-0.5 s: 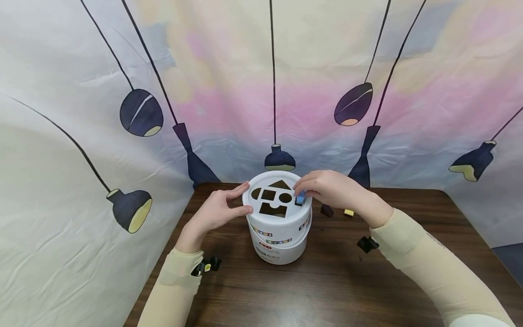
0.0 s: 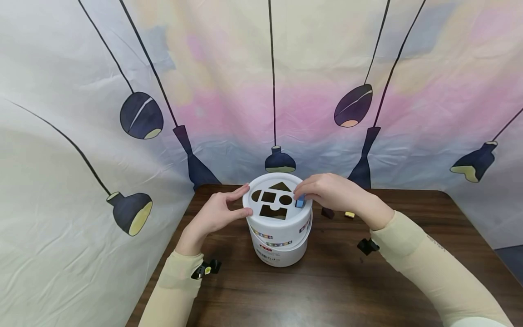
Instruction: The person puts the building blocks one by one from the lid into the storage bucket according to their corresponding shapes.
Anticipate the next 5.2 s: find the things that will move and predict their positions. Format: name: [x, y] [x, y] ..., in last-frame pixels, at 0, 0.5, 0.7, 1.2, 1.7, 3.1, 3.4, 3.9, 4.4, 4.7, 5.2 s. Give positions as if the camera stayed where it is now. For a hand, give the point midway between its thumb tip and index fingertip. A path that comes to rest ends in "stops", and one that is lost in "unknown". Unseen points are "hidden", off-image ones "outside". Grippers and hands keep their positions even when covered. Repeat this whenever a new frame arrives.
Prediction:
dark purple triangular block: [328, 213] [328, 213] [328, 213] [327, 209] [327, 211] [330, 220] [330, 214] [326, 185] [312, 176] [296, 178] [280, 181]
right hand: [295, 199] [311, 186] [318, 195] [317, 208] [317, 211] [327, 216] [329, 212] [327, 184] [314, 175] [298, 178] [280, 181]

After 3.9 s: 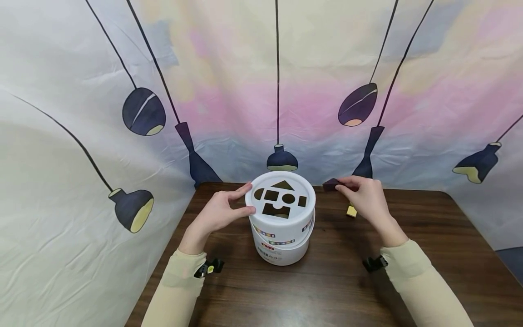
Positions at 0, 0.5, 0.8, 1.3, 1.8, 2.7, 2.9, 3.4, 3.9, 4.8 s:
dark purple triangular block: [331, 184] [317, 175] [302, 177] [285, 179] [280, 182] hidden hidden hidden hidden hidden
right hand: [330, 183] [317, 174] [301, 177] [283, 179] [278, 183] [281, 187] [289, 179] [338, 186] [344, 209] [342, 209]

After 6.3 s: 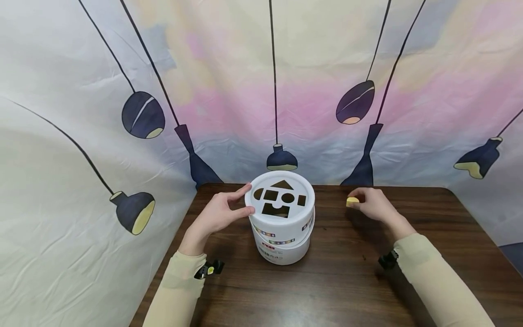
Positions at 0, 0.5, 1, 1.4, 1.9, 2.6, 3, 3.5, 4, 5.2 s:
yellow semicircular block: [352, 202] [337, 182] [318, 172] [291, 175] [263, 188] [259, 191] [259, 193] hidden hidden hidden
right hand: [343, 201] [329, 181] [313, 172] [285, 175] [256, 186] [250, 191] [251, 192] [254, 191] [261, 186] [347, 199]

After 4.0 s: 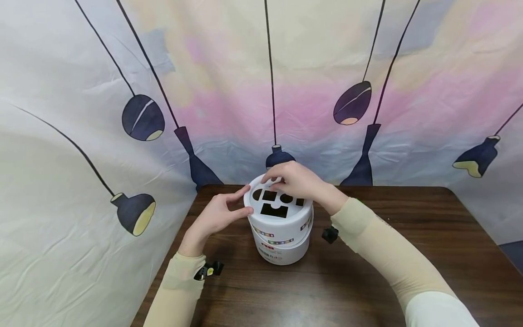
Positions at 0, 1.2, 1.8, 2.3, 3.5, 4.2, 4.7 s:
green block: hidden [354, 203] [354, 203] [356, 202] [360, 205] [343, 189] [311, 187]
right hand: [260, 186] [346, 199] [348, 201] [351, 202] [350, 208] [336, 191] [306, 189]

